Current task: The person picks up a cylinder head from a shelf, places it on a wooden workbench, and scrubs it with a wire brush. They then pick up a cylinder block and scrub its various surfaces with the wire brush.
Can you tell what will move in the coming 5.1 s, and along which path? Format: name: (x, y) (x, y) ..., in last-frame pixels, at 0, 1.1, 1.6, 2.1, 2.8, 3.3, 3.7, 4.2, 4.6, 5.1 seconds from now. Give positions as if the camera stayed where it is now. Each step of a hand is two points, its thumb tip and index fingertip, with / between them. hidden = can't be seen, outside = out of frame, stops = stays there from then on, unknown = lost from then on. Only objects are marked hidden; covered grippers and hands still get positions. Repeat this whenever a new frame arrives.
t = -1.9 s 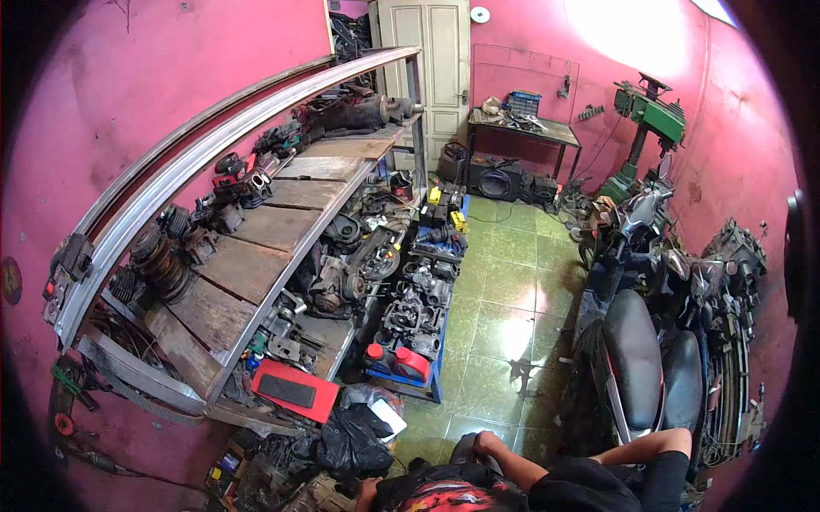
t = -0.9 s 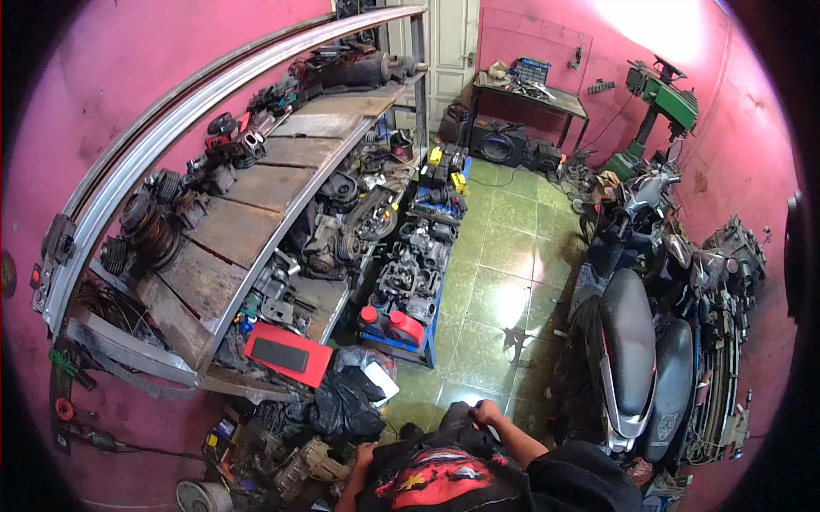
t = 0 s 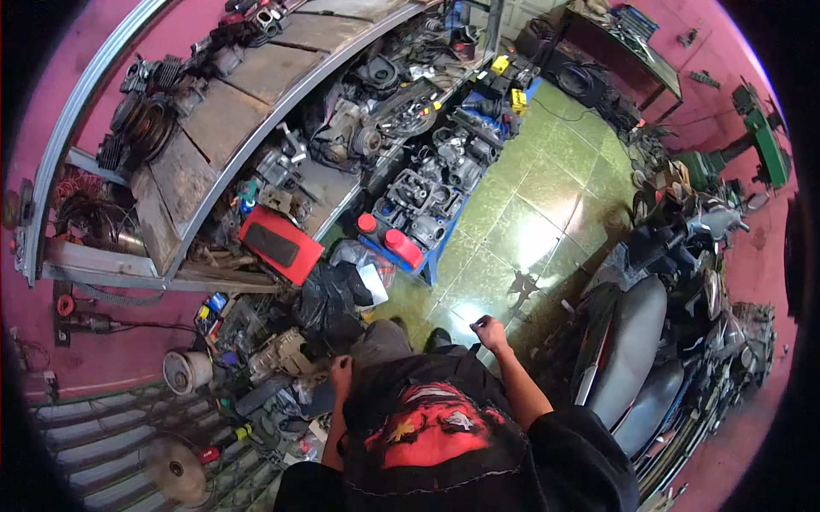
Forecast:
grey metal cylinder head: (413, 195) (415, 176) (415, 177) (419, 172) (401, 151) (258, 116) (222, 117) stops
left hand: (349, 357)/(345, 355) (399, 194)/(408, 167) (405, 185)/(412, 177) (409, 189)/(417, 168) (392, 167)/(392, 133) (242, 128)/(238, 91) (212, 124)/(202, 100) (221, 110)/(208, 96) (359, 147)/(355, 128) (461, 166)/(463, 155)
right hand: (469, 325)/(477, 324) (418, 204)/(431, 177) (417, 206)/(425, 183) (424, 198)/(432, 174) (425, 178)/(411, 134) (279, 121)/(259, 81) (234, 108)/(217, 82) (239, 98)/(230, 75) (374, 154)/(372, 133) (498, 172)/(502, 163)

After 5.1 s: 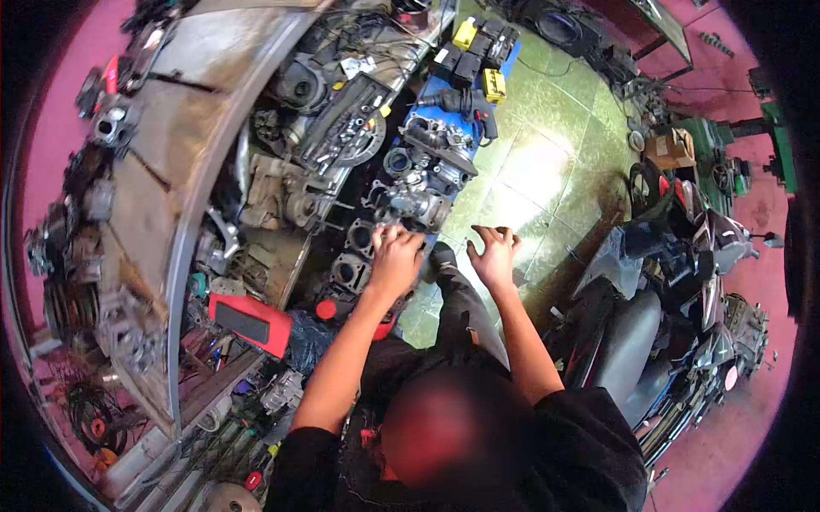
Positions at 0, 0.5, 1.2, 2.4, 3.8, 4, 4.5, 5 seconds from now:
wire brush: (441, 152) (439, 148) (458, 156) (242, 345) (143, 358) (125, 325) (133, 348) (142, 366)
left hand: (420, 254)/(421, 238) (451, 166)/(457, 155) (463, 176)/(469, 167) (284, 381)/(285, 365) (124, 322)/(102, 307) stops
right hand: (470, 244)/(475, 227) (469, 177)/(472, 162) (481, 184)/(482, 171) (310, 377)/(301, 366) (176, 390)/(141, 376) (146, 357)/(128, 345) (163, 381)/(137, 367) (177, 398)/(150, 387)

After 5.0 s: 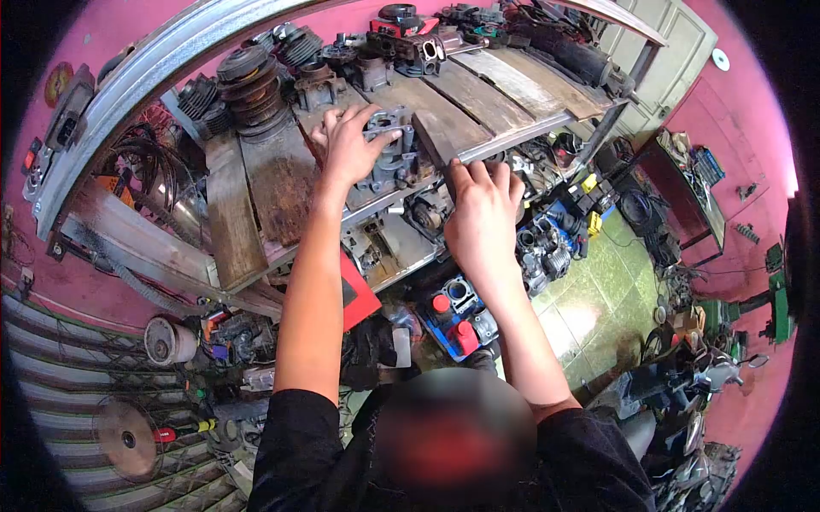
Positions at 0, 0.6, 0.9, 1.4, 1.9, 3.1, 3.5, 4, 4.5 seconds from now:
wire brush: (443, 161) (445, 163) (427, 123) (424, 119) (435, 139) (458, 137) (420, 148) (393, 124) (377, 108)
left hand: (398, 136)/(377, 110) (396, 137)/(378, 111) (395, 136)/(378, 111) (397, 135)/(376, 108) (396, 135)/(378, 110) (414, 131)/(353, 142) (411, 185)/(358, 149) (426, 187)/(356, 152) (420, 184)/(360, 149)
right hand: (467, 201)/(458, 171) (466, 206)/(459, 164) (448, 148)/(437, 118) (436, 142)/(437, 126) (452, 169)/(449, 143) (486, 200)/(479, 146) (463, 190)/(443, 145) (417, 154)/(411, 130) (399, 131)/(392, 114)

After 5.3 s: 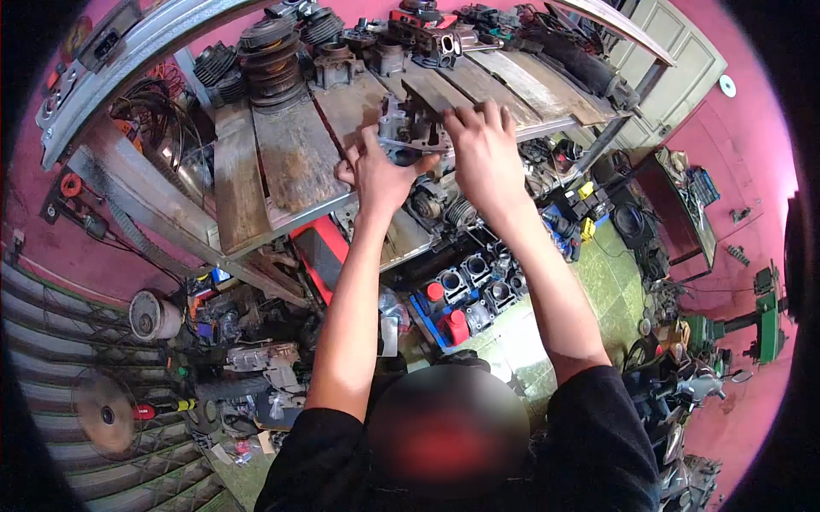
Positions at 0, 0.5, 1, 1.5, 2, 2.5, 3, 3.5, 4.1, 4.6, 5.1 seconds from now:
wire brush: (438, 111) (431, 96) (485, 144) (438, 107) (455, 127) (468, 146) (443, 119) (446, 112) (439, 111) (460, 135) (465, 141)
left hand: (438, 161)/(379, 127) (435, 162)/(378, 129) (435, 162)/(379, 135) (412, 120)/(389, 103) stops
right hand: (459, 141)/(453, 117) (445, 120)/(444, 103) (509, 203)/(506, 156) (454, 128)/(454, 117) (473, 159)/(471, 140) (481, 188)/(482, 162) (458, 144)/(458, 133) (459, 133)/(459, 124) (453, 128)/(451, 112) (473, 173)/(475, 135) (482, 190)/(480, 151)

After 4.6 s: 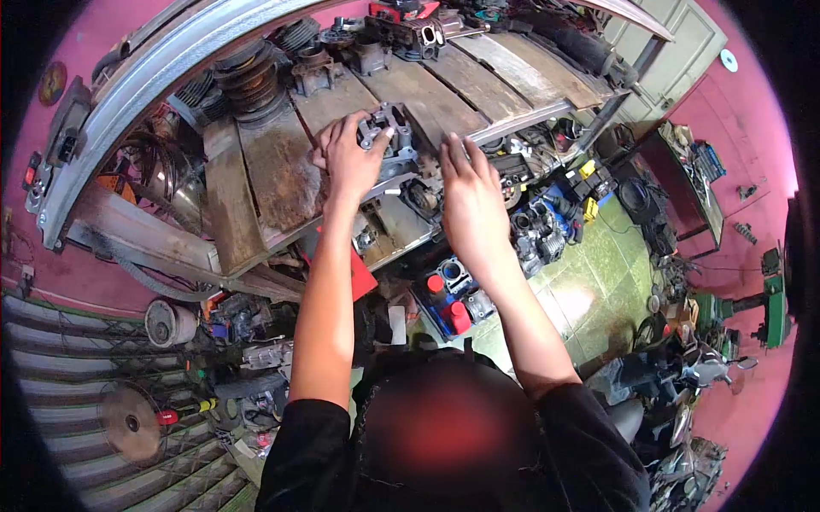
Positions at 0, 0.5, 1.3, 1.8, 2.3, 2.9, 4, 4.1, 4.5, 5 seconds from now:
wire brush: (436, 146) (441, 151) (486, 167) (471, 156) (419, 109) (416, 112) (425, 114) (421, 109) (432, 131) (463, 167)
left hand: (387, 134)/(367, 116) (388, 134)/(365, 114) (372, 159)/(363, 118) (406, 147)/(363, 132) (382, 123)/(372, 111) (374, 126)/(368, 113) stops
right hand: (451, 184)/(452, 144) (462, 201)/(457, 162) (510, 234)/(504, 178) (499, 226)/(494, 168) (423, 142)/(430, 113) (431, 139)/(433, 113) (436, 137)/(436, 126) (434, 129)/(435, 118) (446, 166)/(448, 132) (489, 227)/(479, 175)

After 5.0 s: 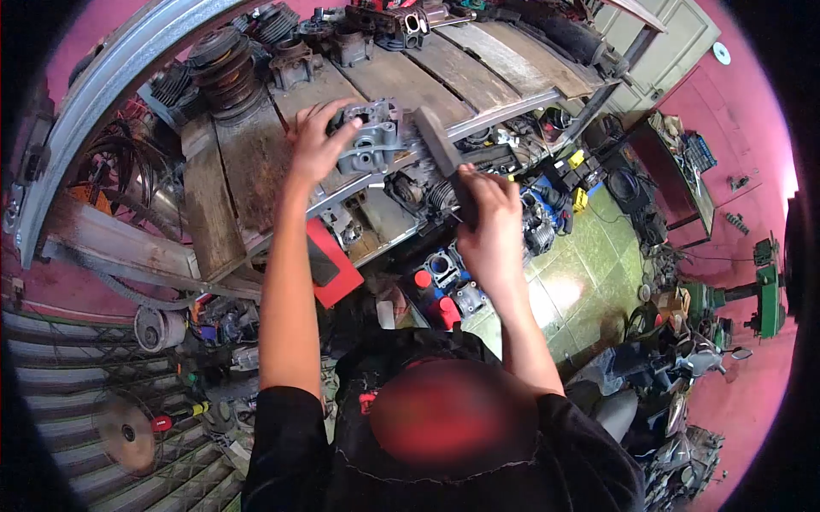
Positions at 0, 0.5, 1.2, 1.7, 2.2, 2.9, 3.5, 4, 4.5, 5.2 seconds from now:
grey metal cylinder head: (369, 137) (370, 128) (386, 123) (387, 122) (387, 122) (384, 127) (371, 126) (368, 127) (365, 128) (353, 118)
wire brush: (448, 160) (456, 150) (423, 104) (419, 100) (420, 103) (426, 126) (432, 113) (403, 103) stops
left hand: (350, 121)/(344, 102) (388, 139)/(346, 112) (377, 110)/(369, 90) (377, 113)/(368, 93) (376, 112)/(367, 94) (377, 109)/(369, 93) (362, 160)/(319, 125) (375, 174)/(330, 137) (377, 174)/(341, 139) (347, 151)/(336, 99)
right hand: (477, 223)/(465, 168) (472, 219)/(475, 158) (430, 145)/(432, 112) (433, 142)/(429, 106) (435, 144)/(429, 104) (441, 180)/(436, 135) (445, 145)/(445, 119) (422, 136)/(419, 105) (408, 148)/(391, 127) (385, 162)/(384, 140)

